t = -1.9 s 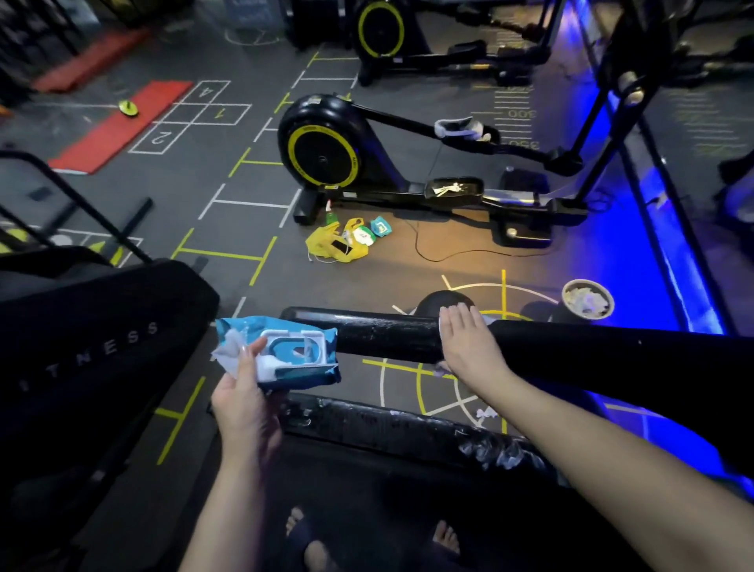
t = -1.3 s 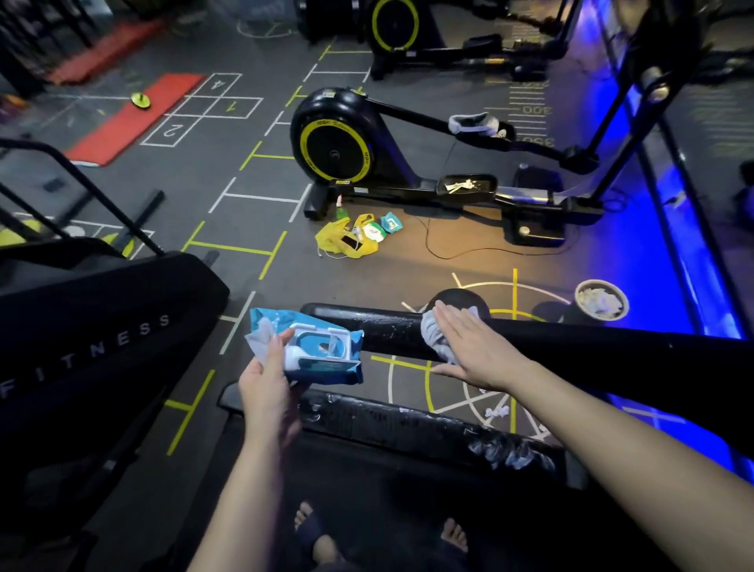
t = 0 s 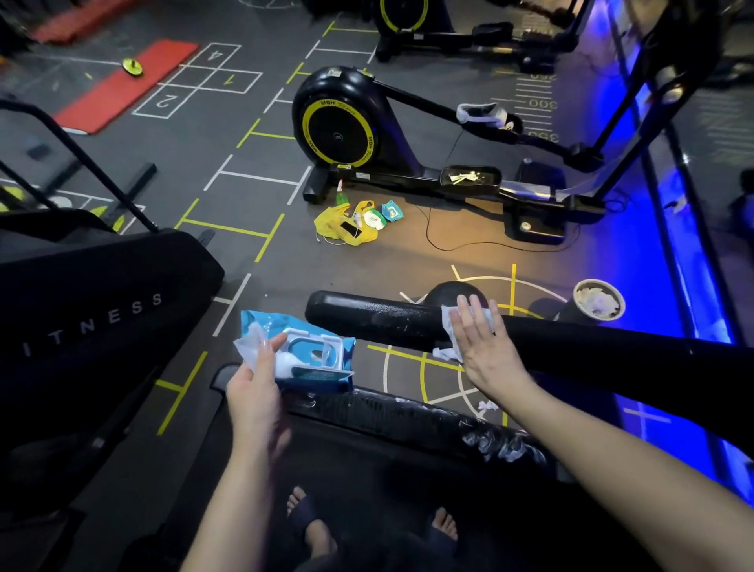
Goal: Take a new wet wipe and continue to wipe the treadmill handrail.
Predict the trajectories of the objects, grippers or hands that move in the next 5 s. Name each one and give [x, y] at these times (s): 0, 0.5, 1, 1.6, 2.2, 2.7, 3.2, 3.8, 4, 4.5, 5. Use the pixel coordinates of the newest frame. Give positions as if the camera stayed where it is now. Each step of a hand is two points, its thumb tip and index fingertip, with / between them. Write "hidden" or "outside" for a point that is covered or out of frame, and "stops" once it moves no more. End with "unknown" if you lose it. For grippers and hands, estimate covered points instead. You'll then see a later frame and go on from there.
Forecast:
blue wet wipe pack: [299, 351] [268, 352] [270, 343] [207, 350] [273, 327] [262, 359] [249, 360] [218, 312] [199, 297] [226, 251] [316, 281]
crumpled white wet wipe: [456, 333] [384, 319] [416, 325] [311, 310] [453, 374] [481, 330] [377, 365] [391, 309] [308, 301] [413, 374] [610, 370]
left hand: [272, 338]/[291, 335] [240, 338]/[262, 336] [248, 331]/[263, 329] [171, 334]/[196, 334] [249, 313]/[259, 311] [246, 345]/[249, 346] [220, 347]/[234, 347] [203, 297]/[214, 299] [176, 283]/[194, 283] [221, 238]/[227, 246] [295, 263]/[309, 264]
right hand: [461, 345]/[460, 302] [382, 324]/[382, 285] [428, 326]/[430, 295] [321, 316]/[327, 304] [467, 353]/[474, 359] [466, 337]/[466, 314] [390, 346]/[378, 338] [365, 311]/[369, 294] [284, 310]/[284, 297] [444, 373]/[436, 368] [587, 376]/[608, 360]

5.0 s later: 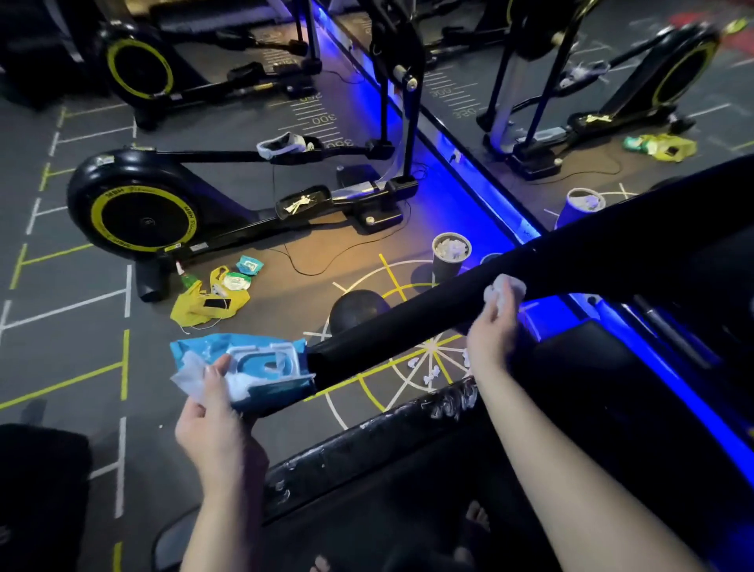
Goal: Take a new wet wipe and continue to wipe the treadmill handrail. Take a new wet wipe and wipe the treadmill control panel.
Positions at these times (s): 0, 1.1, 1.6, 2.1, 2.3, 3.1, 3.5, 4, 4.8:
blue wet wipe pack: [245, 370] [511, 265] [670, 244] outside outside outside outside outside outside
crumpled white wet wipe: [504, 291] [602, 296] outside outside outside outside outside outside outside
left hand: [213, 367]/[227, 360] [495, 252]/[494, 254] [673, 227]/[641, 242] outside outside outside outside outside outside
right hand: [494, 305]/[499, 286] [636, 278]/[614, 281] unknown

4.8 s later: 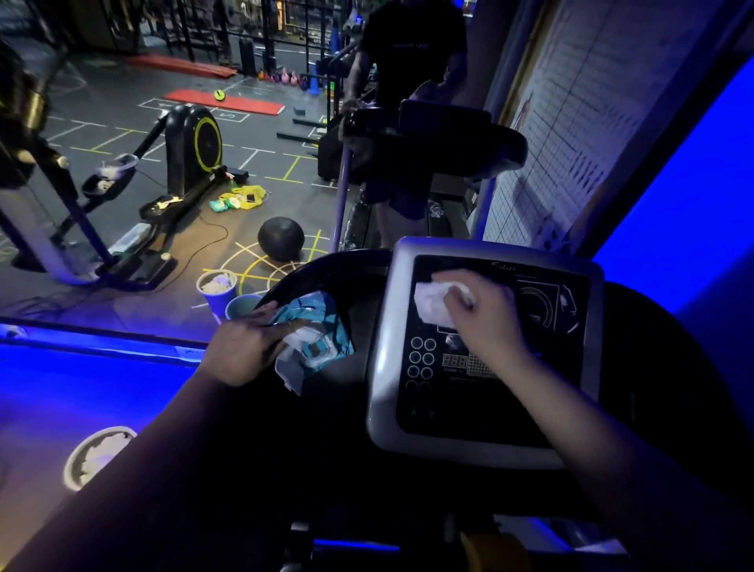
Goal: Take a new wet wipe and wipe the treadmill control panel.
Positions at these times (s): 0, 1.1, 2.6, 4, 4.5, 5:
blue wet wipe pack: [311, 333] [313, 332] [372, 415] [402, 374] [395, 368] [361, 363]
crumpled white wet wipe: [438, 303] [414, 310] [523, 286] [538, 268] [501, 279] [507, 318]
left hand: [298, 330]/[302, 321] [288, 343]/[297, 325] [346, 427]/[354, 421] [367, 370]/[398, 374] [363, 367]/[386, 367] [327, 359]/[352, 367]
right hand: [451, 293]/[434, 278] [425, 321]/[410, 304] [532, 291]/[526, 280] [550, 273]/[543, 255] [510, 287]/[503, 269] [504, 323]/[500, 304]

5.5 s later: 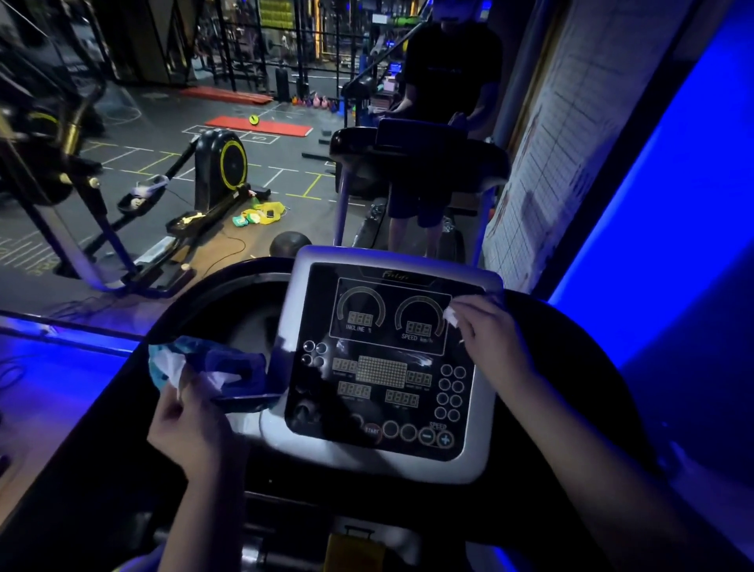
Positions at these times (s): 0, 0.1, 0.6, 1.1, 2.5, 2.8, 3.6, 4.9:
blue wet wipe pack: [212, 374] [211, 378] [219, 390] [234, 405] [209, 449] [212, 448] [213, 408] [199, 444]
crumpled white wet wipe: [451, 316] [440, 342] [459, 318] [468, 305] [454, 336] [437, 348] [438, 332] [423, 362]
left hand: [195, 373]/[216, 389] [192, 380]/[213, 397] [197, 378]/[231, 393] [215, 399]/[253, 417] [202, 447]/[228, 465] [191, 440]/[221, 457] [196, 401]/[226, 416] [168, 428]/[211, 444]
right hand: [461, 323]/[452, 312] [450, 351]/[440, 342] [471, 324]/[463, 314] [474, 301]/[475, 296] [461, 346]/[460, 329] [454, 355]/[442, 341] [448, 337]/[451, 336] [438, 383]/[432, 369]

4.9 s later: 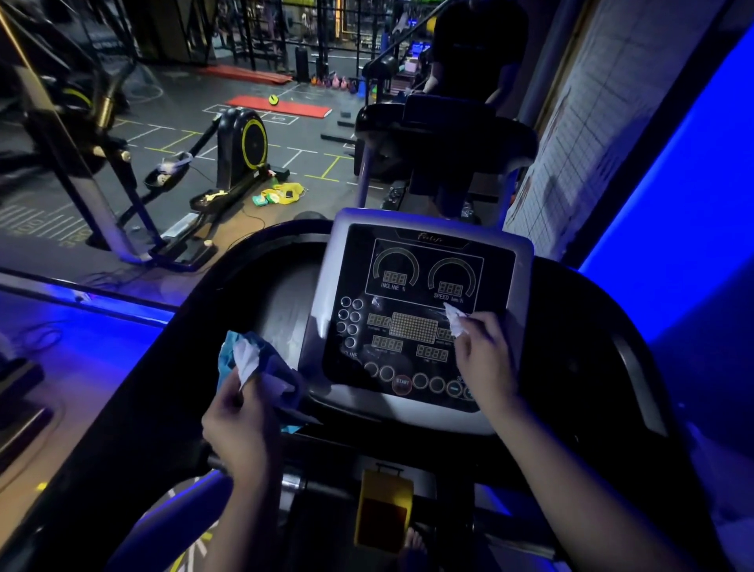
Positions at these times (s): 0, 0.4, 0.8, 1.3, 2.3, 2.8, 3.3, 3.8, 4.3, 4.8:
blue wet wipe pack: [259, 372] [262, 371] [260, 372] [255, 368] [245, 362] [240, 364] [243, 374] [248, 382] [243, 374] [243, 375]
crumpled white wet wipe: [455, 320] [458, 327] [456, 304] [492, 307] [442, 312] [423, 327] [383, 320] [377, 361] [382, 341] [338, 337]
left hand: [236, 352]/[266, 376] [245, 353]/[266, 387] [241, 353]/[264, 378] [235, 347]/[267, 376] [223, 344]/[260, 374] [223, 354]/[253, 379] [223, 372]/[251, 390] [238, 388]/[239, 381] [233, 378]/[231, 371] [235, 378]/[230, 372]
right hand: [469, 340]/[463, 326] [469, 342]/[460, 317] [453, 315]/[462, 316] [488, 306]/[495, 294] [443, 320]/[442, 311] [424, 329]/[425, 318] [388, 325]/[383, 306] [382, 369]/[374, 355] [386, 342]/[388, 334] [344, 338]/[341, 329]

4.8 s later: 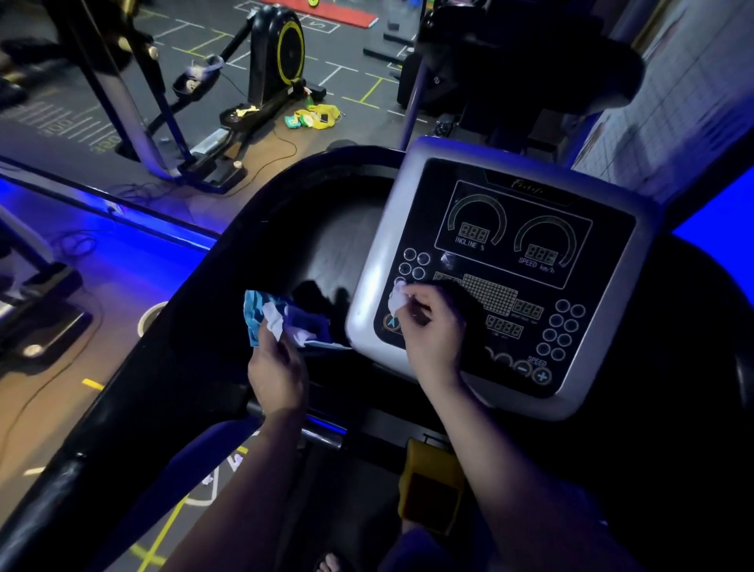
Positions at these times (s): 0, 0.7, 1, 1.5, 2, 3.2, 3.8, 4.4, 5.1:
crumpled white wet wipe: [399, 297] [511, 338] [497, 333] [465, 253] [421, 272] [414, 299] [424, 282] [436, 324] [480, 403]
right hand: [406, 299]/[405, 289] [508, 342]/[519, 328] [488, 342]/[502, 316] [461, 258]/[464, 251] [429, 278]/[426, 264] [430, 304]/[426, 289] [437, 288]/[434, 276] [440, 330]/[443, 299] [484, 413]/[512, 383]

